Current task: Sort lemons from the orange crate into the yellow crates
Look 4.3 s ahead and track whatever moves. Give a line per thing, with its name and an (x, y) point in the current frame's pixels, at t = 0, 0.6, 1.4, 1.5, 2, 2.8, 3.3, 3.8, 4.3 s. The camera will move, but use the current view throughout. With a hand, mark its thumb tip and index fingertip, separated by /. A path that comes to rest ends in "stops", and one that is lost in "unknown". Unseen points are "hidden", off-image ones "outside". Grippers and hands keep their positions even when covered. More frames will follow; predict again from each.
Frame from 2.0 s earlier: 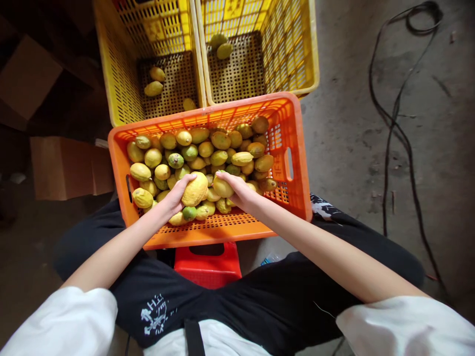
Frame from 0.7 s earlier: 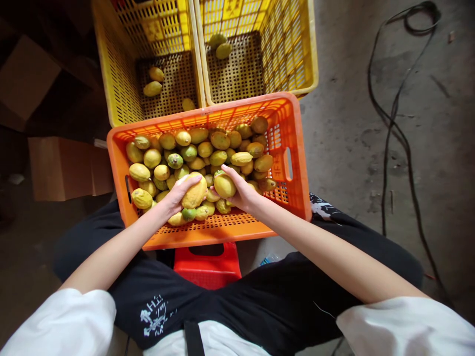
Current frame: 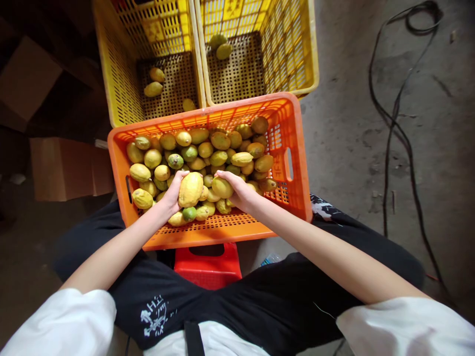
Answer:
left hand: (188, 170)/(200, 171) (188, 171)/(200, 173) (194, 172)/(201, 172) (192, 171)/(203, 172) (192, 169)/(199, 172) (197, 176)/(193, 174) (189, 170)/(196, 172) unknown
right hand: (213, 171)/(217, 174) (212, 167)/(217, 175) (208, 175)/(216, 176) (207, 176)/(216, 176) (207, 178)/(212, 176) (220, 172)/(220, 175) (221, 172)/(218, 176) (218, 162)/(218, 176) (201, 176)/(214, 175)

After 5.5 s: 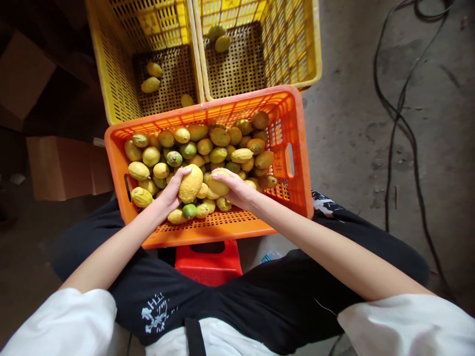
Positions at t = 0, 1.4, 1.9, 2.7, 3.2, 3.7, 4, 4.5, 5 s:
left hand: (192, 165)/(193, 168) (189, 164)/(194, 166) (187, 166)/(200, 165) (185, 165)/(195, 165) (190, 164)/(194, 164) (187, 166)/(189, 164) (183, 167)/(194, 164) (194, 168)/(198, 167) (191, 168)/(195, 170)
right hand: (206, 175)/(213, 173) (212, 162)/(216, 168) (216, 159)/(213, 167) (215, 161)/(218, 166) (215, 164)/(217, 166) (212, 165)/(218, 169) (213, 168)/(216, 169) (207, 170)/(214, 171) (217, 162)/(218, 169)

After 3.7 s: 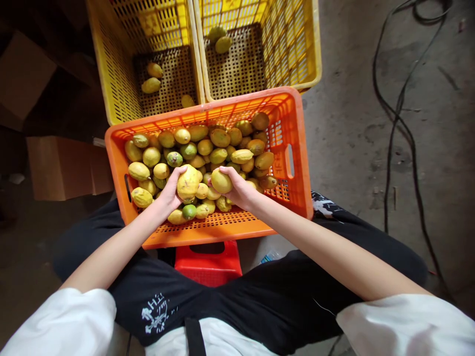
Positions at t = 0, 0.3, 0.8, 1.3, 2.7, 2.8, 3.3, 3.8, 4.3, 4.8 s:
left hand: (187, 167)/(189, 164) (183, 168)/(194, 165) (194, 169)/(198, 167) (191, 169)/(195, 171) (193, 167)/(204, 166) (192, 168)/(204, 167) (196, 169)/(195, 168) (186, 163)/(198, 163) (186, 163)/(197, 164) (198, 171)/(197, 168)

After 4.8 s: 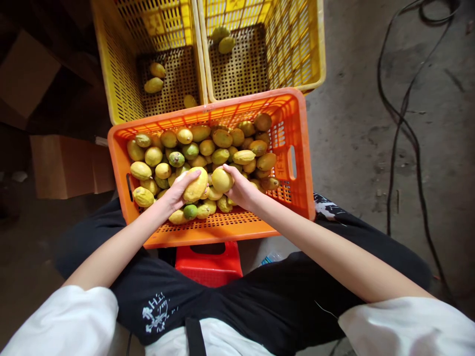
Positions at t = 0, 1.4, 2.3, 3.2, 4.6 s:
left hand: (200, 171)/(199, 168) (197, 172)/(202, 172) (191, 168)/(199, 170) (196, 169)/(201, 169) (190, 167)/(204, 168)
right hand: (214, 161)/(217, 170) (215, 170)/(217, 176) (215, 166)/(218, 174) (209, 172)/(217, 172) (209, 169)/(216, 171)

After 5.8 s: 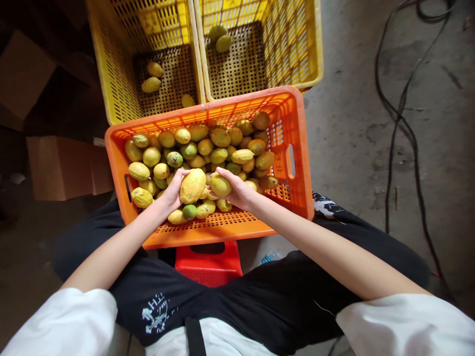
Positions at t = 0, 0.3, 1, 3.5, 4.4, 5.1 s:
large bumpy yellow lemon: (193, 186) (193, 186) (194, 185) (156, 140) (163, 105) hidden
smooth greenish-yellow lemon: (220, 185) (220, 185) (220, 183) (207, 46) stops
left hand: (192, 169)/(201, 170) (191, 168)/(201, 170) (196, 169)/(201, 171) (154, 126)/(152, 128) (162, 104)/(162, 100) (183, 202)/(179, 201)
right hand: (208, 165)/(214, 173) (210, 167)/(216, 173) (208, 169)/(218, 171) (249, 151)/(259, 146) (265, 144)/(274, 136) (248, 157)/(250, 153)

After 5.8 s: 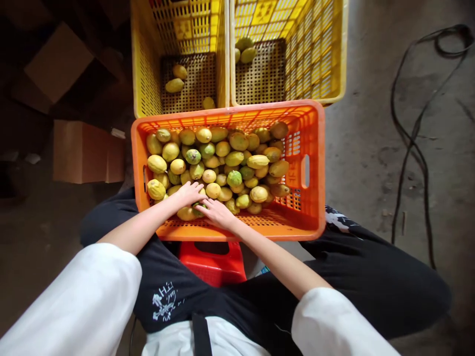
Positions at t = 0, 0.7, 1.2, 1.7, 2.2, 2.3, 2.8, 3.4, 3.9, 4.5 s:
ridged yellow lemon: (156, 189) (152, 191) (180, 196) (203, 185) (207, 184) (208, 184) (216, 187) (215, 190) (215, 186) (212, 189)
green lemon: (199, 209) (237, 206) (252, 206) (254, 193) (256, 188) (255, 186) (252, 185) (250, 188) (248, 186) (249, 190)
left hand: (191, 203)/(205, 201) (175, 195)/(178, 197) (193, 196)/(189, 182) (199, 161)/(204, 164) (199, 161)/(214, 164) (204, 158)/(213, 166) (214, 164)/(216, 170) (221, 174)/(215, 176) (209, 161)/(219, 167) (216, 177)/(213, 176)
right hand: (206, 219)/(195, 209) (233, 208)/(234, 198) (239, 198)/(244, 188) (247, 175)/(247, 175) (251, 167)/(244, 172) (252, 165)/(244, 173) (253, 157)/(240, 171) (243, 166)/(243, 175) (247, 166)/(241, 168) (240, 175)/(245, 178)

